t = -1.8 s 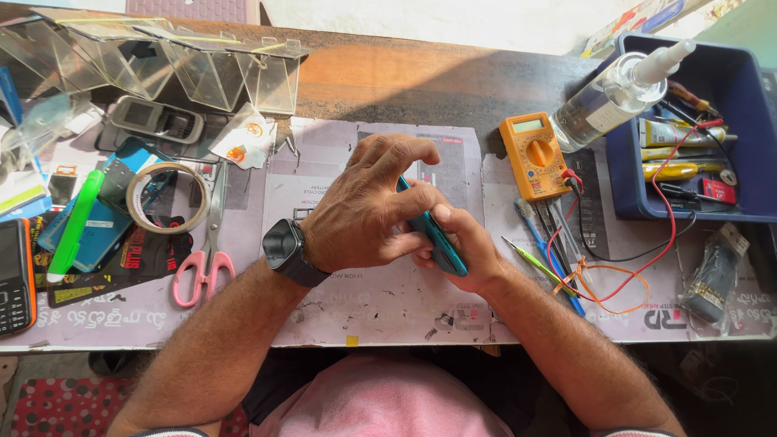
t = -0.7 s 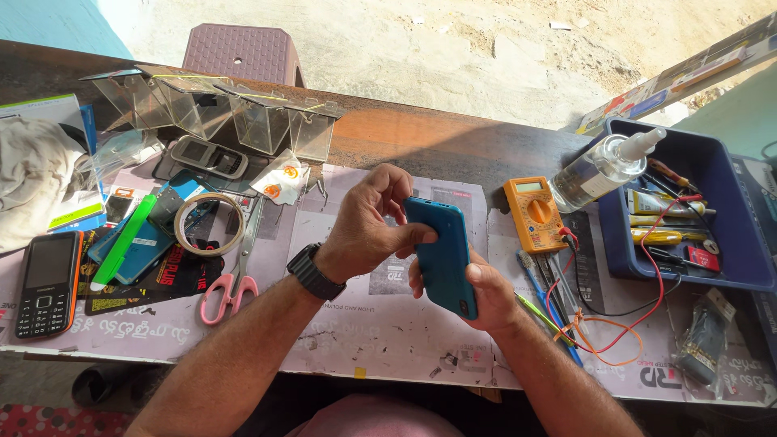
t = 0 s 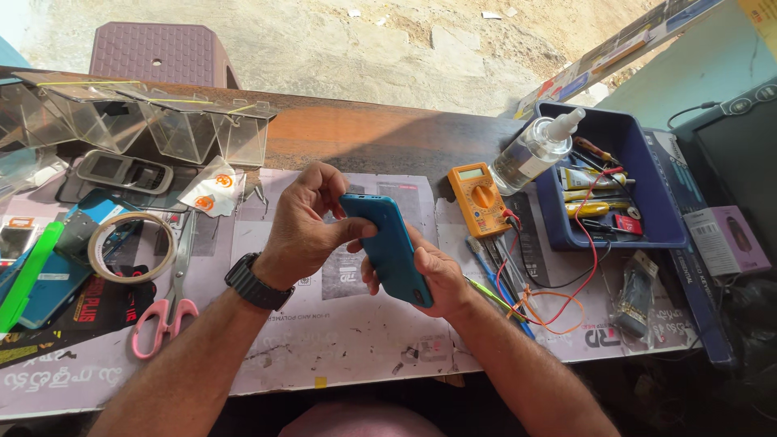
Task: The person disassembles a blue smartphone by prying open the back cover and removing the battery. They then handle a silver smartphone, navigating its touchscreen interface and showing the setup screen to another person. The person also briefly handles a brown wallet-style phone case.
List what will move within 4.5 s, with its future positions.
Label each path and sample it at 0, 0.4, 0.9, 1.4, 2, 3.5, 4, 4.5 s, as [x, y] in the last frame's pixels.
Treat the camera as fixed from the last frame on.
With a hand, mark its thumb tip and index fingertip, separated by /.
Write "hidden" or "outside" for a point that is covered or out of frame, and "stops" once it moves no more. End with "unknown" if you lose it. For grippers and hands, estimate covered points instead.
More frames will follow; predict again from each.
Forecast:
blue phone back cover: [388, 249] [391, 252] [390, 261] [390, 263] [391, 267] [395, 277] [391, 274] [389, 273]
smartphone body with battery: [388, 249] [391, 252] [392, 261] [392, 263] [393, 267] [397, 276] [393, 273] [391, 272]
left hand: [372, 233]/[343, 197] [373, 239]/[344, 211] [363, 244]/[349, 214] [362, 243]/[343, 216] [363, 242]/[346, 218] [360, 243]/[356, 231] [376, 269]/[377, 243] [373, 269]/[387, 249]
right hand: [426, 255]/[365, 224] [426, 253]/[365, 223] [405, 258]/[358, 230] [403, 257]/[357, 229] [401, 258]/[358, 234] [400, 254]/[357, 236] [395, 244]/[362, 241] [400, 237]/[364, 229]

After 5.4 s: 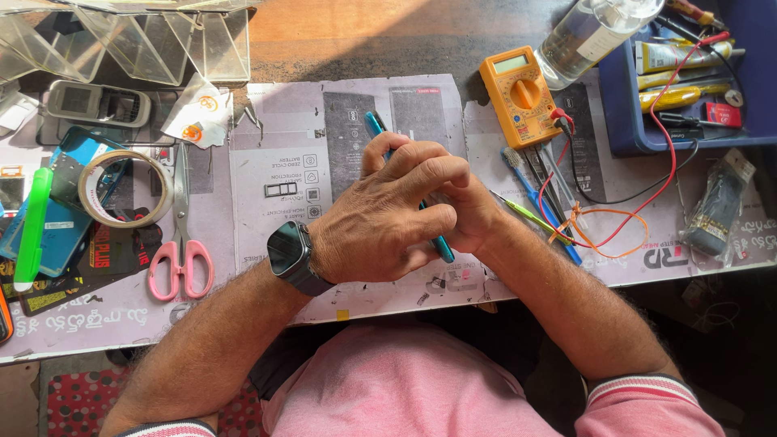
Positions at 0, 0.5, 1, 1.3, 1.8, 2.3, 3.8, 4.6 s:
blue phone back cover: [413, 188] [409, 186] [394, 164] [409, 151] [411, 162] [345, 168] [252, 197] [285, 184]
smartphone body with battery: [415, 187] [411, 183] [401, 161] [424, 146] [418, 163] [415, 173] [409, 193] [409, 193]
left hand: [426, 251]/[436, 235] [436, 248]/[446, 238] [440, 248]/[443, 250] [447, 200]/[391, 121] [385, 127]/[373, 107] [274, 136]/[257, 88] [201, 256]/[184, 234] [277, 237]/[244, 219]
right hand: [424, 157]/[385, 160] [417, 192]/[383, 163] [407, 189]/[388, 148] [428, 141]/[393, 135] [427, 141]/[376, 146] [429, 154]/[397, 155] [282, 196]/[274, 177] [304, 179]/[305, 162]

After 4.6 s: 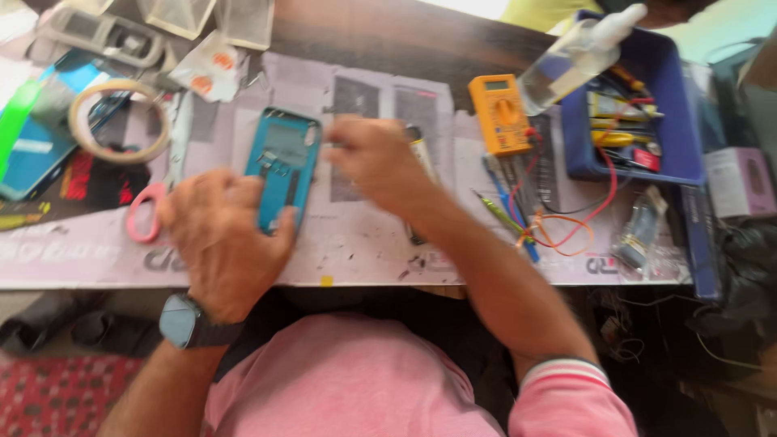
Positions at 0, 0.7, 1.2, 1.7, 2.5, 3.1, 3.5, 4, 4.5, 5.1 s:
blue phone back cover: [283, 170] [236, 151] stops
smartphone body with battery: [416, 180] [403, 187] [373, 210] stops
smartphone in brown wallet case: hidden hidden hidden outside [492, 29] [349, 121] stops
left hand: [287, 211]/[256, 188] [310, 202]/[272, 169] [341, 231]/[314, 195] [338, 235]/[310, 207] [394, 90]/[409, 88] [310, 52]/[399, 55] [321, 57]/[404, 66] [332, 81]/[401, 87] [334, 97]/[390, 95] [312, 111]/[348, 98]
right hand: [324, 156]/[325, 141] [378, 205]/[412, 178] [555, 68]/[552, 34] [589, 5]/outside [507, 133]/[512, 102] [392, 197]/[394, 179] [406, 195]/[409, 170] [427, 176]/[413, 154] [428, 170]/[411, 155] [381, 184]/[434, 105]

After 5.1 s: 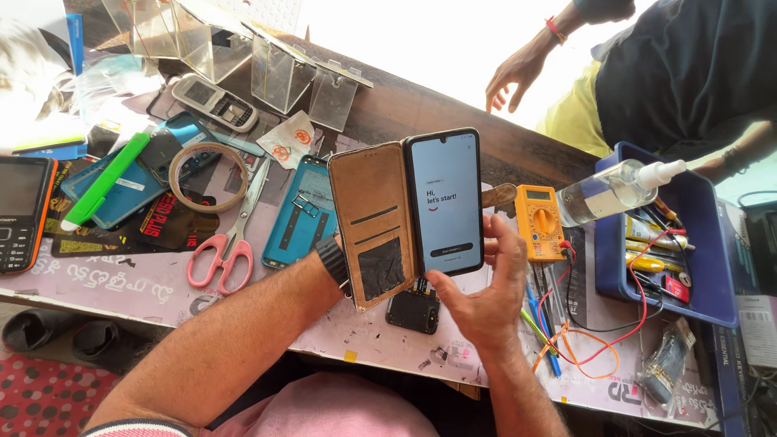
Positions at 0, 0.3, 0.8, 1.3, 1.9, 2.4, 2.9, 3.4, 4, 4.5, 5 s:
smartphone body with battery: [414, 303] [414, 303] [414, 303] [414, 303] [414, 303] [414, 303] [414, 303] [417, 277] [420, 270] [432, 292] [389, 283]
smartphone in brown wallet case: [410, 211] [431, 234] [507, 245] [466, 234] [467, 245] [476, 213] hidden hidden hidden hidden hidden
left hand: [384, 196]/[415, 191] [443, 258]/[462, 240] [483, 241]/[483, 191] [401, 187]/[462, 190] [435, 220]/[455, 204] [429, 191]/[440, 165] [417, 166]/[414, 147] [418, 165]/[411, 146] [421, 168]/[413, 149] [355, 108]/[352, 122] [362, 114]/[352, 125]
right hand: [429, 271]/[492, 217] [444, 282]/[481, 209] [553, 278]/[490, 235] [472, 277]/[544, 226] [490, 288]/[539, 227] [494, 259]/[564, 203] [433, 284]/[476, 235] [397, 313]/[441, 261] [418, 314]/[453, 275] [471, 281]/[461, 259] [413, 269]/[405, 240]

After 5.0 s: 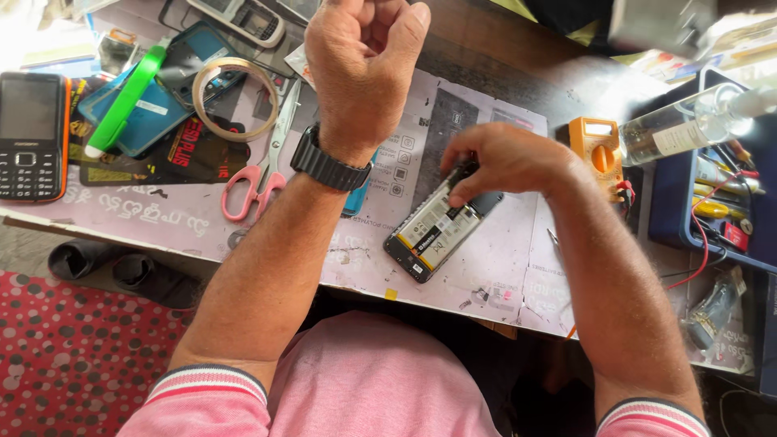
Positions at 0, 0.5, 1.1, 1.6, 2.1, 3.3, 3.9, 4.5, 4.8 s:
smartphone body with battery: [444, 220] [462, 221] stops
silver smartphone: hidden hidden [608, 130] [498, 241] [497, 225] [475, 150] [481, 171] stops
left hand: [418, 6]/[404, 22] [426, 24]/[412, 12] [491, 97]/[487, 71] [496, 215]/[505, 214] [489, 202]/[497, 202] [467, 136]/[480, 123] [478, 157]/[483, 146] [468, 158]/[481, 148] [464, 158]/[486, 151]
right hand: [456, 205]/[447, 172] [470, 161]/[483, 159] [629, 191]/[629, 172] [564, 203]/[531, 202] [558, 182]/[533, 177] [430, 267]/[446, 215] [476, 238]/[467, 206] stops

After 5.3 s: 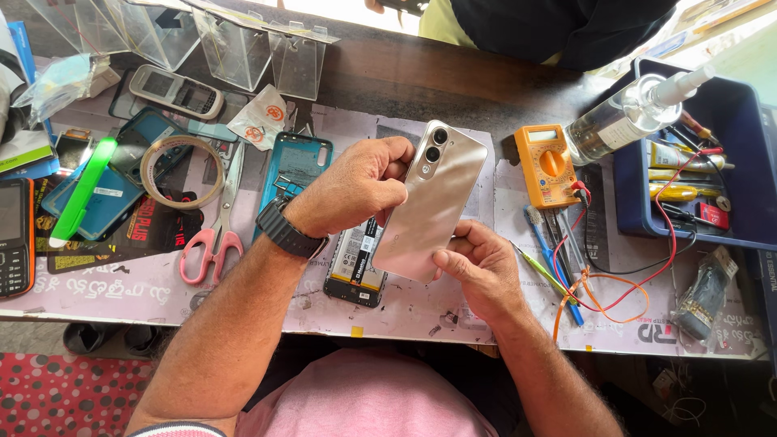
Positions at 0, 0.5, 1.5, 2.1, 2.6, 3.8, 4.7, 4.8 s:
silver smartphone: [430, 203] [434, 198] [403, 189] [401, 182] [406, 205] [407, 189] stops
left hand: [399, 193]/[422, 179] [419, 181]/[425, 165] [337, 135]/[447, 155] [340, 133]/[442, 160] [340, 135]/[440, 166] [361, 139]/[442, 153] [352, 122]/[434, 148] [353, 123]/[439, 155]
right hand: [438, 256]/[434, 231] [444, 245]/[442, 222] [412, 270]/[445, 235] [411, 266]/[444, 229] [401, 281]/[437, 262] [406, 265]/[438, 235] [408, 265]/[453, 236] [404, 263]/[449, 235]

